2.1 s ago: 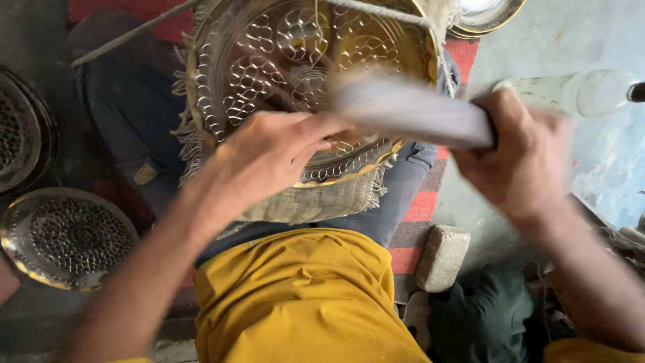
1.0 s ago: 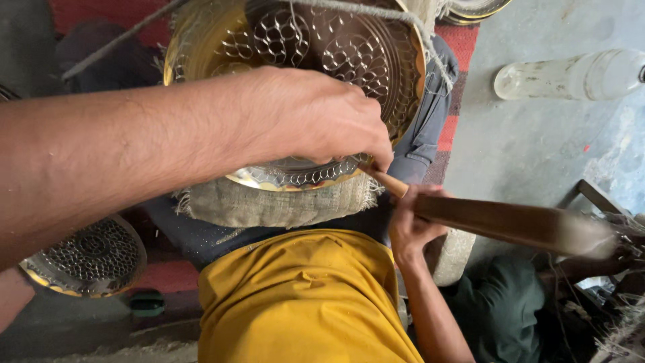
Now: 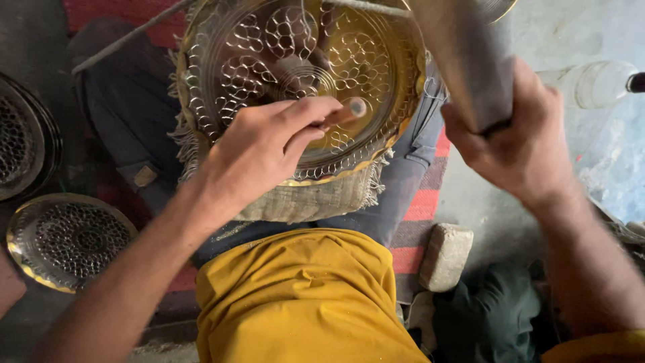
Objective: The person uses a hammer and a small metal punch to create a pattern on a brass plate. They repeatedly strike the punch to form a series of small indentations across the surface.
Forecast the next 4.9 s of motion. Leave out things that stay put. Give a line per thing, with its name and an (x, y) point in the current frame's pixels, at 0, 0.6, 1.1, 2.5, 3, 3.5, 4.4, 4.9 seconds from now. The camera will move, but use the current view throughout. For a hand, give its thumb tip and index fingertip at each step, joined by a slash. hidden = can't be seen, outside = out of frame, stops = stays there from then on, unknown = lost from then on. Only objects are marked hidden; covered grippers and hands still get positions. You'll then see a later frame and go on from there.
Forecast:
dark wooden bar mallet: (469, 55) (428, 31) (430, 21) (480, 198) (487, 191) (528, 195) (477, 81) (291, 78)
small copper-colored metal punch: (343, 114) (290, 112) (283, 120) (378, 169) (371, 150) (372, 158) (346, 120) (277, 120)
left hand: (328, 132)/(341, 104) (309, 127)/(295, 103) (311, 130)/(291, 114) (329, 150)/(376, 157) (326, 148)/(378, 141) (324, 142)/(373, 148) (304, 130)/(342, 105) (287, 133)/(277, 108)
right hand: (454, 115)/(484, 100) (453, 85)/(463, 27) (436, 77)/(438, 39) (394, 189)/(406, 199) (396, 190)/(405, 193) (414, 183)/(417, 192) (444, 128)/(467, 115) (418, 54)/(442, 35)

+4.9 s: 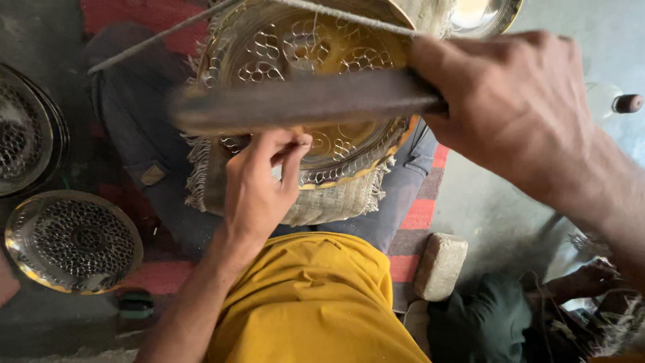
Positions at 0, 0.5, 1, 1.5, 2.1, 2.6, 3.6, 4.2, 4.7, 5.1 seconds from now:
dark wooden bar mallet: (312, 102) (293, 88) (302, 59) (394, 105) (439, 209) (470, 192) (585, 129) (289, 92) (294, 84) (232, 78)
small copper-colored metal punch: (295, 134) (299, 129) (305, 131) (354, 137) (368, 184) (375, 94) (295, 129) (299, 134) (278, 145) (276, 145)
left hand: (303, 145)/(296, 125) (312, 145)/(300, 130) (312, 144)/(308, 125) (331, 151)/(353, 123) (333, 169)/(368, 178) (346, 118)/(380, 84) (307, 144)/(301, 121) (304, 146)/(297, 127) (307, 148)/(287, 141) (308, 147)/(285, 141)
right hand: (417, 88)/(436, 76) (420, 102)/(415, 72) (429, 92)/(437, 73) (446, 135)/(472, 127) (396, 200)/(402, 208) (359, 295)/(368, 301) (431, 198)/(432, 196) (428, 87)/(410, 65) (415, 71)/(398, 41) (391, 69)/(375, 17)

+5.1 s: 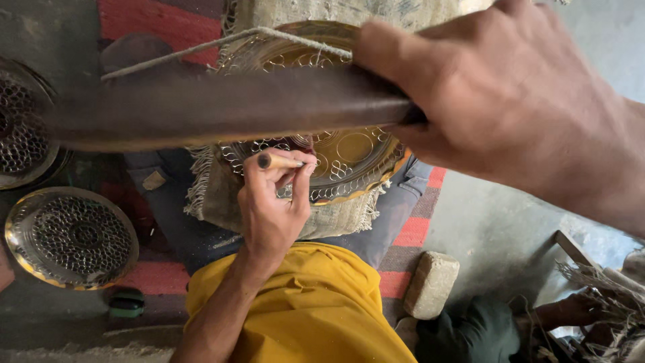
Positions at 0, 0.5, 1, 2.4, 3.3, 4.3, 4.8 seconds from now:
dark wooden bar mallet: (242, 106) (261, 96) (458, 134) (492, 207) (485, 147) (342, 118) (475, 172)
small copper-colored metal punch: (279, 161) (310, 152) (363, 166) (388, 190) (366, 160) (320, 147) (345, 137)
left hand: (309, 165)/(288, 159) (319, 165)/(313, 153) (328, 167)/(356, 157) (343, 157)/(385, 174) (336, 156)/(375, 147) (317, 163)/(316, 142) (327, 154)/(344, 125)
right hand: (391, 108)/(379, 62) (408, 120)/(416, 93) (440, 171)/(462, 166) (408, 209)/(415, 216) (439, 182)/(462, 193) (456, 132)/(460, 126) (402, 198)/(408, 198)

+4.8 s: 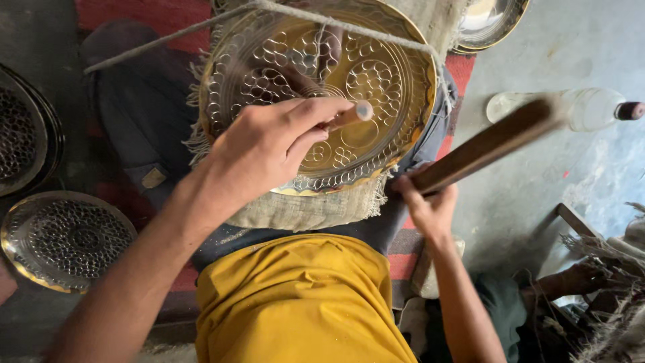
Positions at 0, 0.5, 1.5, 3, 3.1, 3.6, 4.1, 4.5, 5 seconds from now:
dark wooden bar mallet: (482, 147) (400, 92) (421, 128) (372, 86) (344, 53) (299, 85) (439, 57) (480, 178) (418, 187)
small copper-colored metal punch: (348, 117) (342, 120) (369, 146) (323, 120) (317, 117) (294, 124) (346, 130) (370, 166) (374, 181)
left hand: (328, 136)/(346, 104) (329, 136)/(347, 105) (318, 124)/(373, 124) (315, 133)/(317, 117) (306, 139)/(307, 113) (304, 136)/(292, 115) (325, 142)/(346, 115) (317, 147)/(374, 149) (333, 153)/(366, 164)
right hand: (407, 179)/(413, 179) (472, 115)/(487, 102) (426, 160)/(447, 168) (457, 104)/(470, 73) (438, 106)/(456, 79) (429, 76)/(441, 51) (449, 137)/(475, 126) (407, 187)/(420, 194) (401, 198)/(414, 206)

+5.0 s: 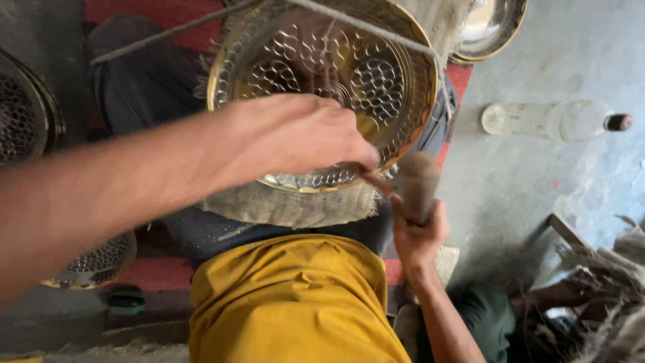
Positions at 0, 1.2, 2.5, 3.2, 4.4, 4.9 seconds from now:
dark wooden bar mallet: (416, 187) (294, 96) (475, 58) (402, 199) (448, 230) (447, 210)
small copper-colored metal punch: (372, 179) (275, 135) (349, 138) (366, 189) stops
left hand: (331, 152)/(363, 163) (297, 138)/(292, 126) (310, 145)/(342, 127) (320, 160)/(362, 169) (313, 167)/(366, 181) (317, 166)/(362, 176)
right hand: (399, 198)/(412, 205) (427, 81)/(433, 48) (433, 139)/(457, 128) (378, 232)/(394, 223) (382, 219)/(391, 222) (378, 223)/(390, 229)

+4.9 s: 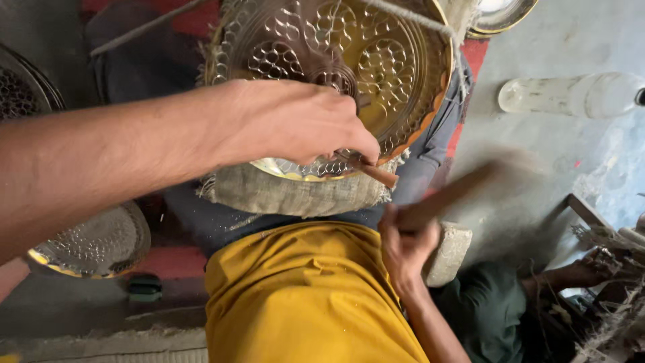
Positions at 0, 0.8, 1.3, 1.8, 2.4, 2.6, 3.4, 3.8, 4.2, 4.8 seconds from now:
dark wooden bar mallet: (461, 190) (501, 97) (470, 43) (464, 64) (474, 191) (457, 218) (443, 188) (436, 156) (457, 88) (439, 28)
small copper-colored metal punch: (374, 172) (329, 112) (297, 114) (340, 121) (371, 173) (364, 181) (376, 170) (367, 149) (318, 116) (285, 129)
left hand: (323, 152)/(369, 160) (319, 128)/(334, 92) (309, 137)/(297, 107) (322, 141)/(335, 113) (315, 159)/(371, 158) (322, 160)/(365, 173) (329, 154)/(374, 161) (320, 140)/(369, 136) (313, 136)/(325, 103) (308, 141)/(289, 122)
right hand: (389, 206)/(401, 212) (421, 166)/(421, 169) (462, 86)/(492, 52) (456, 120)/(483, 104) (396, 206)/(405, 212) (387, 215)/(408, 210) (404, 203)/(412, 207) (421, 188)/(443, 190) (437, 166)/(453, 157) (431, 94)/(448, 44)

